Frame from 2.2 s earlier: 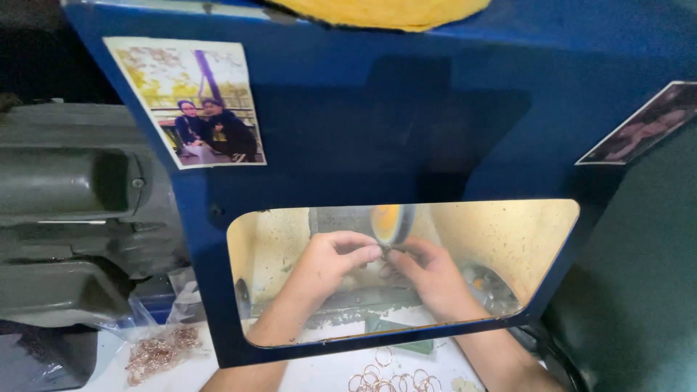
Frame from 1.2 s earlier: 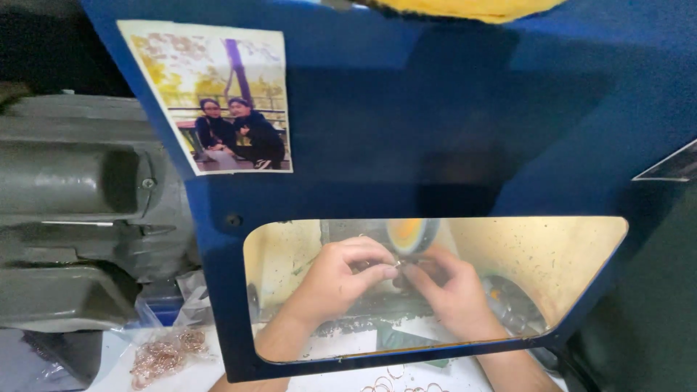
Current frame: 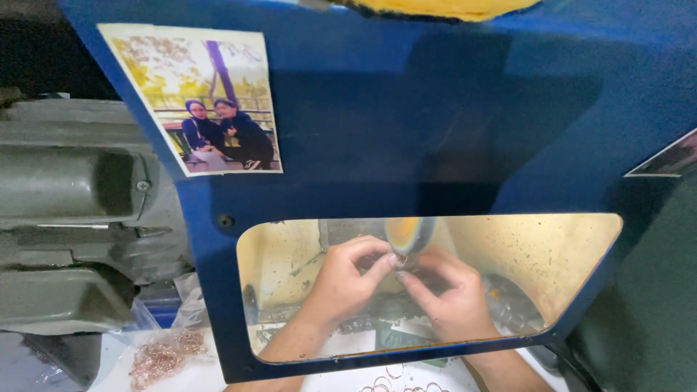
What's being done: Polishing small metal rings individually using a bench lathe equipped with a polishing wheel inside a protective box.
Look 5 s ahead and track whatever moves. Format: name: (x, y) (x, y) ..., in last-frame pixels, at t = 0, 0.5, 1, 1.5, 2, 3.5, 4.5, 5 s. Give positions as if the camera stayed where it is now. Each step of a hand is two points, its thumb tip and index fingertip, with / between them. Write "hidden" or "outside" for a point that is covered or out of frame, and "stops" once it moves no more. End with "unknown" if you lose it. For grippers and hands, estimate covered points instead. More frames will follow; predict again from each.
right hand: (400, 275)/(399, 270) (396, 271)/(397, 259) (403, 262)/(403, 256) (407, 274)/(410, 267) (391, 280)/(399, 267) (405, 261)/(410, 267) (403, 269)/(410, 264) (403, 258)/(399, 253)

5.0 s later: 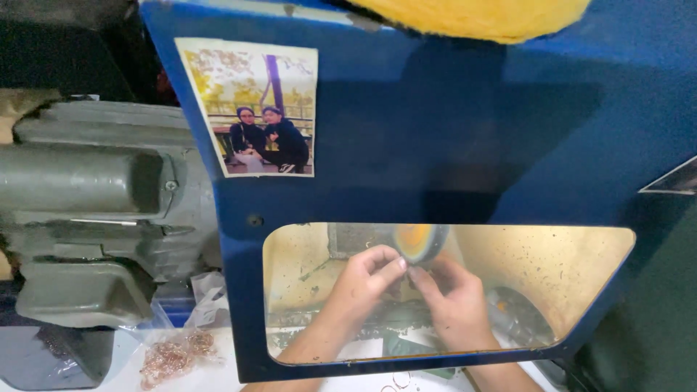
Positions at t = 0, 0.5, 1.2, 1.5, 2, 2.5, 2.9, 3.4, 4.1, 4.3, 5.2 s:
small bunch of metal rings: (407, 266) (412, 266) (407, 279) (405, 281) (406, 264) (408, 267) (412, 276) (410, 265) (364, 295) (386, 330) (409, 266)
left hand: (406, 262)/(409, 270) (408, 265)/(406, 281) (402, 275)/(402, 272) (404, 278)/(400, 278) (400, 259)/(404, 264) (401, 264)/(404, 266) (408, 275)/(409, 276) (402, 258)/(408, 263) (385, 308)/(381, 310) (374, 335)/(368, 336) (409, 270)/(401, 266)
right hand: (413, 268)/(408, 263) (414, 271)/(413, 268) (410, 288)/(407, 280) (412, 285)/(414, 284) (415, 265)/(406, 270) (416, 271)/(408, 269) (421, 277)/(420, 274) (416, 267)/(406, 266) (421, 360)/(413, 318) (426, 343)/(427, 335) (417, 261)/(419, 241)

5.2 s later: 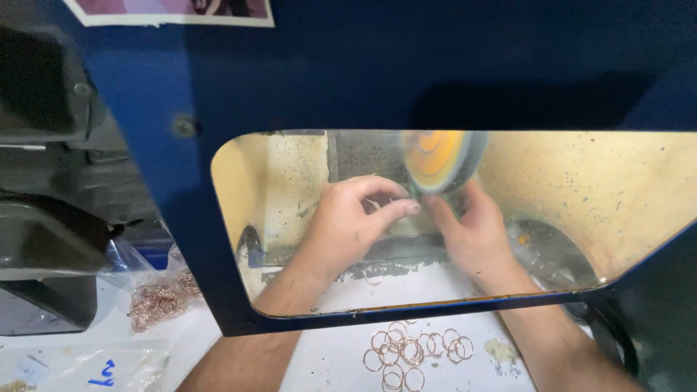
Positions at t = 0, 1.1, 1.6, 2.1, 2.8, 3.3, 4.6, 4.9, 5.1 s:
small bunch of metal rings: (418, 201) (421, 222) (412, 213) (417, 207) (422, 200) (418, 194) (418, 193) (425, 205) (425, 201)
left hand: (419, 206)/(410, 202) (416, 241)/(411, 247) (410, 210)/(410, 224) (411, 205)/(412, 208) (413, 195)/(422, 196) (413, 195)/(422, 193) (417, 200)/(416, 204) (422, 210)/(421, 215) (421, 200)/(421, 207)
right hand: (428, 196)/(431, 173) (437, 212)/(424, 202) (417, 219)/(422, 212) (425, 212)/(411, 206) (428, 202)/(412, 207) (428, 201)/(412, 204) (428, 200)/(414, 203) (431, 210)/(424, 202) (430, 201)/(418, 203)

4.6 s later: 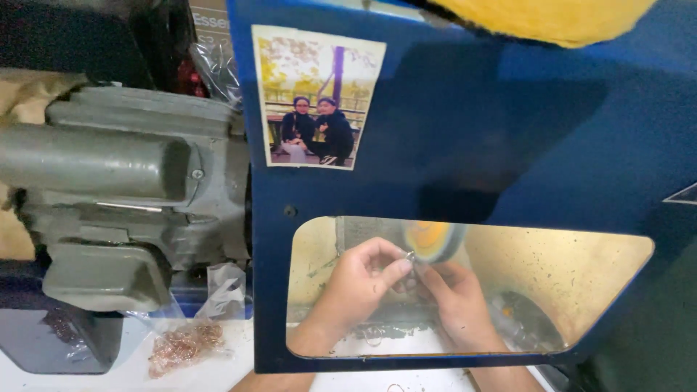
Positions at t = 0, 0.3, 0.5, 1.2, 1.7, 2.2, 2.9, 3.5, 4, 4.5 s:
small bunch of metal rings: (411, 257) (417, 268) (417, 265) (413, 271) (417, 265) (413, 266) (413, 265) (413, 263) (411, 263) (407, 253)

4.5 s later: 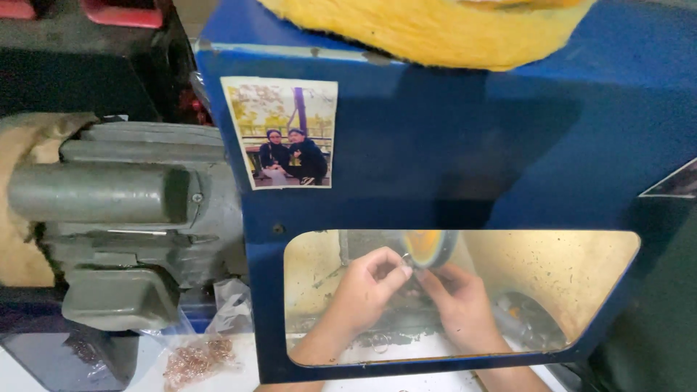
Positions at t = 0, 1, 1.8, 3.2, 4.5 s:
small bunch of metal rings: (409, 261) (426, 282) (420, 290) (424, 280) (422, 275)
left hand: (411, 268)/(409, 278) (422, 286)/(418, 294) (413, 289)/(413, 288) (419, 281)/(419, 280) (416, 273)/(414, 278)
right hand: (419, 271)/(409, 267) (435, 290)/(425, 287) (426, 296)/(425, 293) (430, 289)/(427, 286) (428, 274)/(421, 282)

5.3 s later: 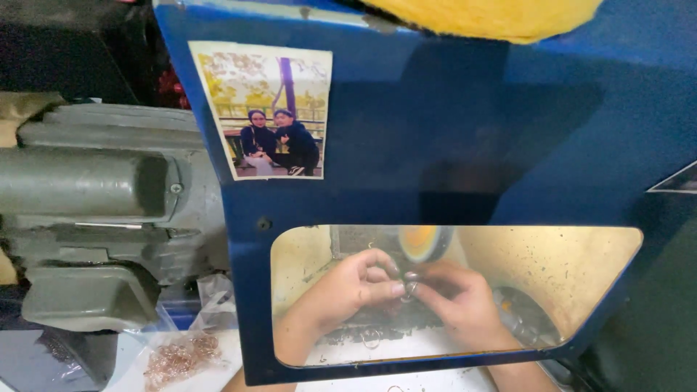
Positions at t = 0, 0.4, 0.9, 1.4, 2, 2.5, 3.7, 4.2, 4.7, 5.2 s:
small bunch of metal rings: (409, 287) (411, 271) (410, 263) (411, 263) (411, 273) (411, 263) (422, 268) (419, 258) (421, 258) (425, 263)
left hand: (406, 287)/(398, 280) (406, 271)/(411, 279) (406, 260)/(411, 267) (408, 264)/(411, 270) (407, 277)/(410, 283) (408, 261)/(409, 270) (415, 276)/(411, 282) (412, 265)/(408, 274) (414, 263)/(415, 267) (418, 266)/(417, 269)
right hand: (413, 287)/(410, 277) (413, 278)/(401, 272) (413, 266)/(401, 279) (411, 269)/(403, 283) (413, 277)/(402, 296) (416, 267)/(400, 276) (436, 271)/(429, 270) (432, 261)/(423, 257) (432, 258)/(419, 253) (433, 264)/(422, 255)

